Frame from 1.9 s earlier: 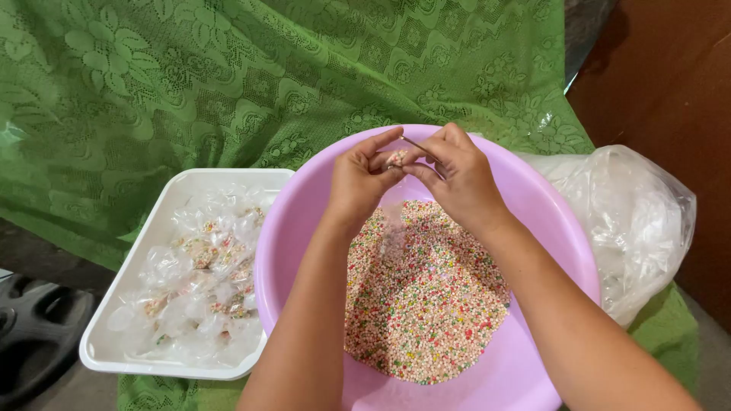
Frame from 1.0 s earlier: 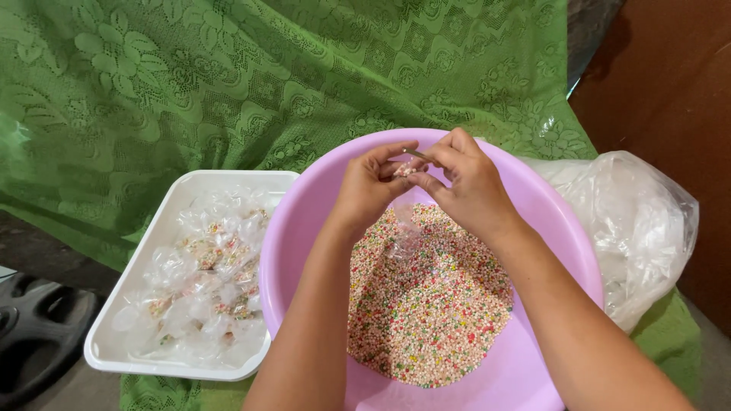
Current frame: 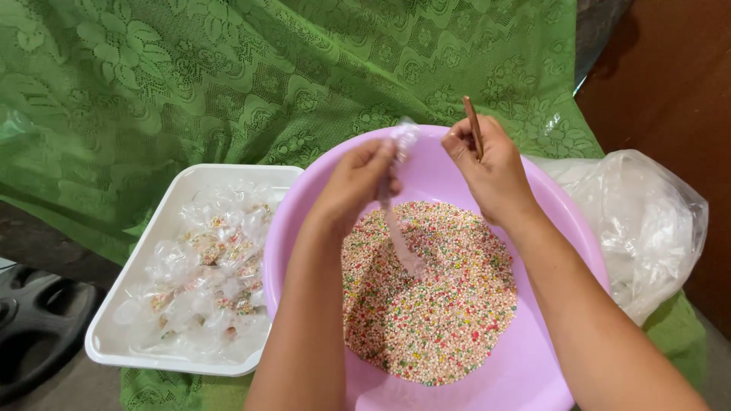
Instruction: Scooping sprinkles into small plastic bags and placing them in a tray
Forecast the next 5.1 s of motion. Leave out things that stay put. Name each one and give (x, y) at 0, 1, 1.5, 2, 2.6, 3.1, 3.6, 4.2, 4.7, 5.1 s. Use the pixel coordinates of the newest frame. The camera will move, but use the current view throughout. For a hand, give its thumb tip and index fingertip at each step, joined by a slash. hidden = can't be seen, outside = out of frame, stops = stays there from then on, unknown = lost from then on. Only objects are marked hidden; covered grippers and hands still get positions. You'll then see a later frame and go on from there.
long gold spoon: (476, 135) (456, 170) (507, 140) (519, 131) (533, 119) (493, 129) (480, 146) (470, 163) (420, 203) (489, 149)
small clear plastic bag: (388, 200) (370, 194) (381, 203) (378, 206) (383, 210) (400, 186) (419, 187) (370, 164) (364, 196) (373, 204)
left hand: (391, 145)/(400, 158) (368, 138)/(379, 178) (387, 157)/(391, 196) (408, 181)/(410, 189) (413, 198)/(420, 181) (422, 159)/(421, 131) (446, 175)/(443, 147) (356, 104)/(386, 117) (388, 139)/(388, 155) (389, 154)/(389, 179)
right hand: (447, 128)/(449, 140) (480, 136)/(468, 150) (541, 112)/(524, 124) (556, 98)/(533, 116) (590, 95)/(548, 112) (480, 122)/(452, 119) (444, 138)/(449, 136) (475, 112)/(451, 131) (431, 173)/(421, 192) (532, 110)/(505, 131)

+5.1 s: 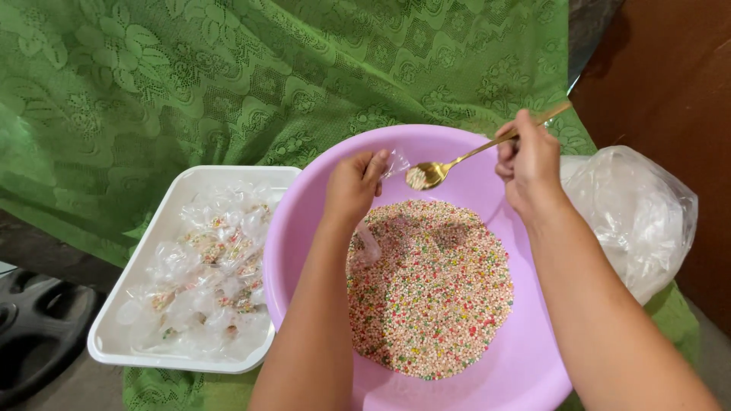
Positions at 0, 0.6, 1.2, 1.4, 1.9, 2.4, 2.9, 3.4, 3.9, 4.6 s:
long gold spoon: (484, 147) (511, 124) (510, 122) (469, 145) (434, 270) stops
small clear plastic bag: (371, 203) (376, 209) (379, 182) (383, 168) (394, 175) (441, 155) (411, 154) (409, 142) (416, 144) (411, 153)
left hand: (386, 153)/(387, 178) (394, 161)/(397, 185) (381, 125)/(396, 129) (377, 116)/(391, 112) (402, 131)/(398, 123) (430, 186)/(424, 195) (383, 145)/(378, 146) (397, 151)/(394, 138) (416, 159)/(415, 155) (408, 144)/(408, 154)
right hand: (526, 109)/(500, 130) (544, 89)/(514, 115) (559, 97)/(514, 118) (492, 110)/(464, 139) (406, 215)/(409, 182) (461, 117)/(463, 131) (442, 154)/(448, 154) (425, 143)/(456, 96) (427, 156)/(431, 155) (416, 152)/(418, 155)

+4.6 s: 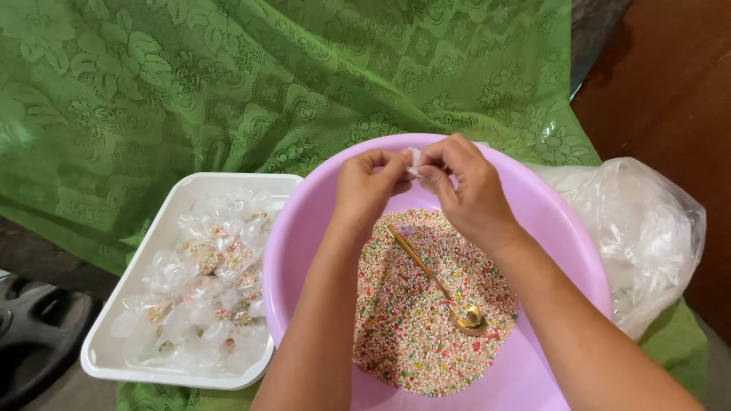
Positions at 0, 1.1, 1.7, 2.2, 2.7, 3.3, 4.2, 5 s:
long gold spoon: (436, 280) (436, 280) (436, 280) (436, 280) (436, 280) (436, 280) (449, 216) (502, 159)
small clear plastic bag: hidden hidden (446, 184) (408, 160) (396, 156) (425, 196) (378, 241) (378, 255)
left hand: (411, 154)/(411, 164) (210, 230)/(190, 216) (451, 144)/(440, 159) (361, 139)/(346, 123) (315, 126)/(296, 116) (435, 205)/(434, 199) (384, 144)/(391, 161) (388, 171)/(394, 195)
right hand: (419, 163)/(422, 166) (634, 231)/(625, 226) (440, 150)/(432, 159) (464, 168)/(463, 168) (480, 173)/(484, 154) (441, 183)/(445, 161) (445, 185)/(447, 203) (523, 131)/(505, 145)

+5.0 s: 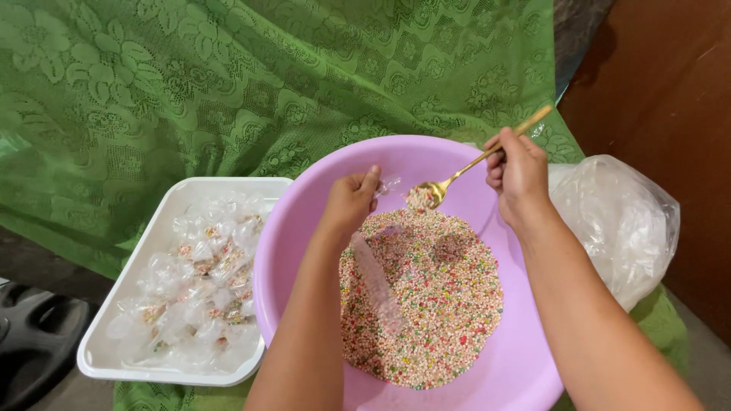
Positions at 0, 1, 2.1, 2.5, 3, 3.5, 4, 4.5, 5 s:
long gold spoon: (480, 158) (501, 134) (441, 153) (445, 157) (456, 160) (451, 181) (426, 198) (498, 142) (502, 132)
small clear plastic bag: (368, 253) (378, 237) (402, 215) (406, 222) (422, 215) (350, 197) (362, 219) (368, 227) (376, 218)
left hand: (375, 171)/(382, 195) (412, 203)/(414, 185) (412, 185)/(406, 153) (416, 191)/(410, 155) (425, 168)/(425, 151) (349, 125)/(361, 141) (372, 152)/(377, 179) (382, 165)/(386, 192) (409, 186)/(405, 184)
right hand: (504, 130)/(488, 144) (538, 108)/(512, 122) (410, 175)/(420, 156) (415, 172)/(424, 163) (428, 158)/(430, 153) (456, 151)/(445, 173) (435, 173)/(424, 191) (532, 112)/(504, 130) (543, 107)/(506, 122)

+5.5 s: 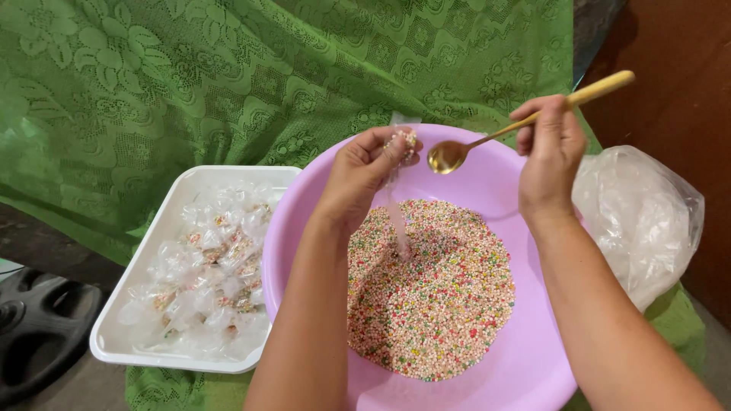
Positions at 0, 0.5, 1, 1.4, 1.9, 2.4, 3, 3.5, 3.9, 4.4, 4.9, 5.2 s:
long gold spoon: (523, 122) (469, 158) (446, 253) (441, 274) stops
small clear plastic bag: (393, 188) (397, 186) (401, 190) (428, 170) (449, 155) (435, 167) (422, 179) (419, 162) (413, 172) (416, 217) (427, 154) (430, 138)
left hand: (406, 137)/(410, 127) (402, 125)/(408, 111) (403, 131)/(402, 124) (454, 176)/(431, 130) (403, 187)/(393, 183) (430, 187)/(430, 178) (427, 184)/(421, 180) (424, 141)/(424, 139) (417, 138)/(415, 140) (425, 158)/(423, 152) (425, 162)/(423, 149) (431, 145)/(430, 141)
right hand: (562, 96)/(518, 117) (474, 126)/(453, 149) (430, 217)/(432, 207) (425, 172)/(426, 165) (463, 142)/(464, 138) (443, 154)/(442, 150) (443, 162)/(436, 158) (428, 189)/(426, 187) (434, 179)/(426, 173) (425, 280)/(415, 282) (465, 127)/(472, 96) (414, 170)/(428, 162)

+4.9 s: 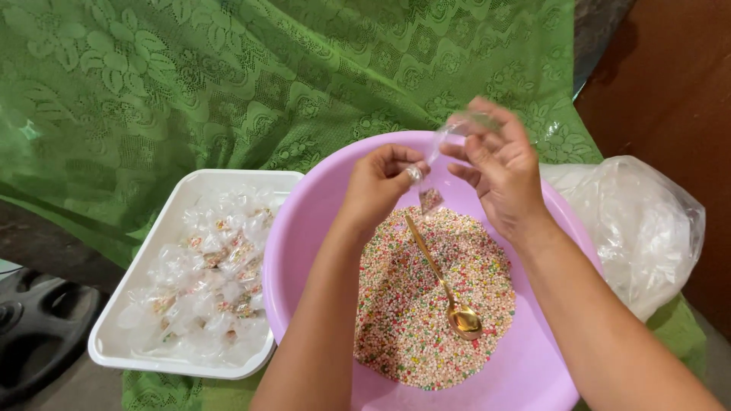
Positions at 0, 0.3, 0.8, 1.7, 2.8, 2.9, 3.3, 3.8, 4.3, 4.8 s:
small clear plastic bag: (428, 162) (431, 146) (430, 166) (215, 119) hidden hidden hidden hidden hidden hidden
small clear plastic bag: hidden hidden hidden hidden (633, 176) (577, 175) (422, 151) (419, 167) (394, 170) (368, 221)
small clear plastic bag: hidden hidden hidden hidden hidden hidden (482, 245) (434, 270) (434, 270) (425, 216)
left hand: (426, 169)/(424, 157) (432, 154)/(431, 149) (436, 167)/(438, 173) (193, 112)/(199, 124) (296, 208)/(267, 161) (419, 188)/(399, 132) (413, 147)/(416, 154) (400, 182)/(410, 183) (399, 174)/(398, 169) (387, 146)/(388, 160)
right hand: (466, 136)/(473, 106) (415, 177)/(429, 170) (443, 166)/(446, 161) (627, 168)/(624, 186) (631, 164)/(629, 148) (563, 145)/(564, 127) (434, 144)/(433, 148) (450, 132)/(446, 134) (429, 174)/(429, 178) (453, 201)/(451, 205)

